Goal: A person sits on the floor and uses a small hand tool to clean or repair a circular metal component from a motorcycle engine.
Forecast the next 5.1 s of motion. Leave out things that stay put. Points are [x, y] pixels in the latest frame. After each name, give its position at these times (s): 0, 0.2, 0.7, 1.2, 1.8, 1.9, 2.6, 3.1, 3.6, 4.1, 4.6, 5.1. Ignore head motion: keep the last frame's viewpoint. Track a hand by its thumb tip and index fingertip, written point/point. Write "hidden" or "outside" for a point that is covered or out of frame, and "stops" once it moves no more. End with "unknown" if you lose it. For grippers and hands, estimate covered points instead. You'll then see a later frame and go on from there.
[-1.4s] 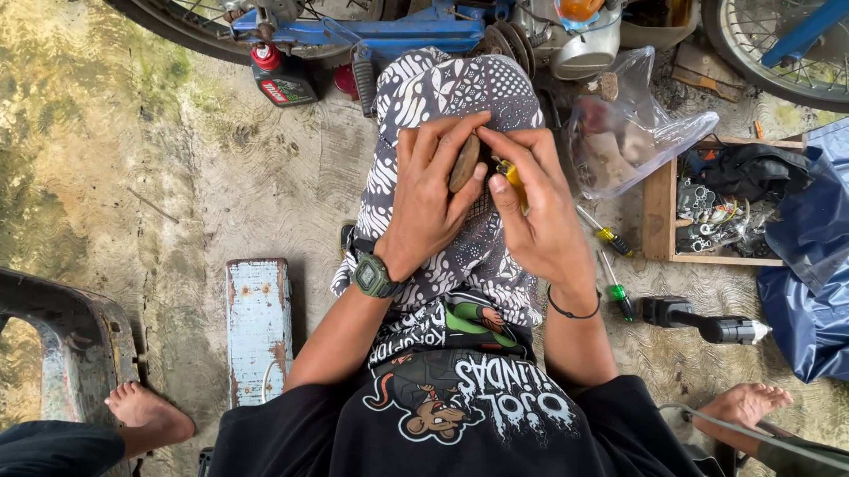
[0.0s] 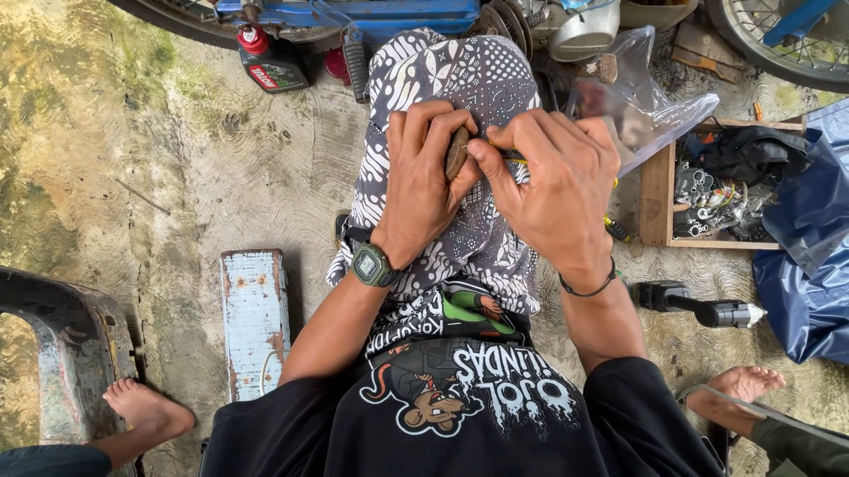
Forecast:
yellow-handled hand tool: [544, 164] [546, 168] [551, 158] [553, 156] [552, 155] [551, 158] [550, 161] [552, 156] stops
right hand: [468, 142]/[498, 150] [466, 147]/[496, 154] [477, 131]/[505, 151] [479, 127]/[507, 151] [479, 124]/[513, 153] [477, 130]/[511, 157] [475, 130]/[511, 160] [477, 127]/[510, 154] stops

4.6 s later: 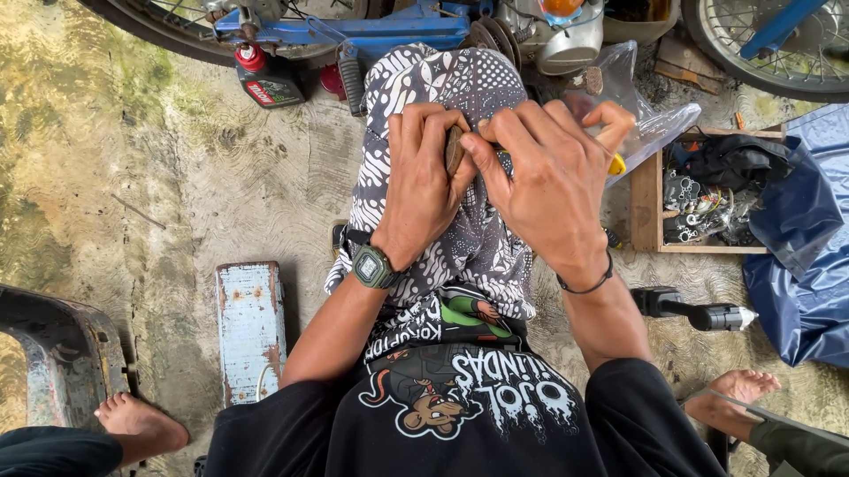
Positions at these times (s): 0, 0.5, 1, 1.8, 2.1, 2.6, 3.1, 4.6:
left hand: [477, 144]/[465, 127] [476, 143]/[465, 127] [476, 145]/[464, 126] [473, 139]/[462, 128] [476, 141]/[463, 127] [476, 142]/[463, 128] [477, 142]/[463, 127] [489, 161]/[462, 114]
right hand: [469, 127]/[505, 153] [467, 130]/[504, 154] [465, 135]/[501, 159] [465, 128]/[501, 151] [466, 133]/[502, 157] [467, 130]/[506, 159] [465, 134]/[502, 161] [527, 154]/[528, 141]

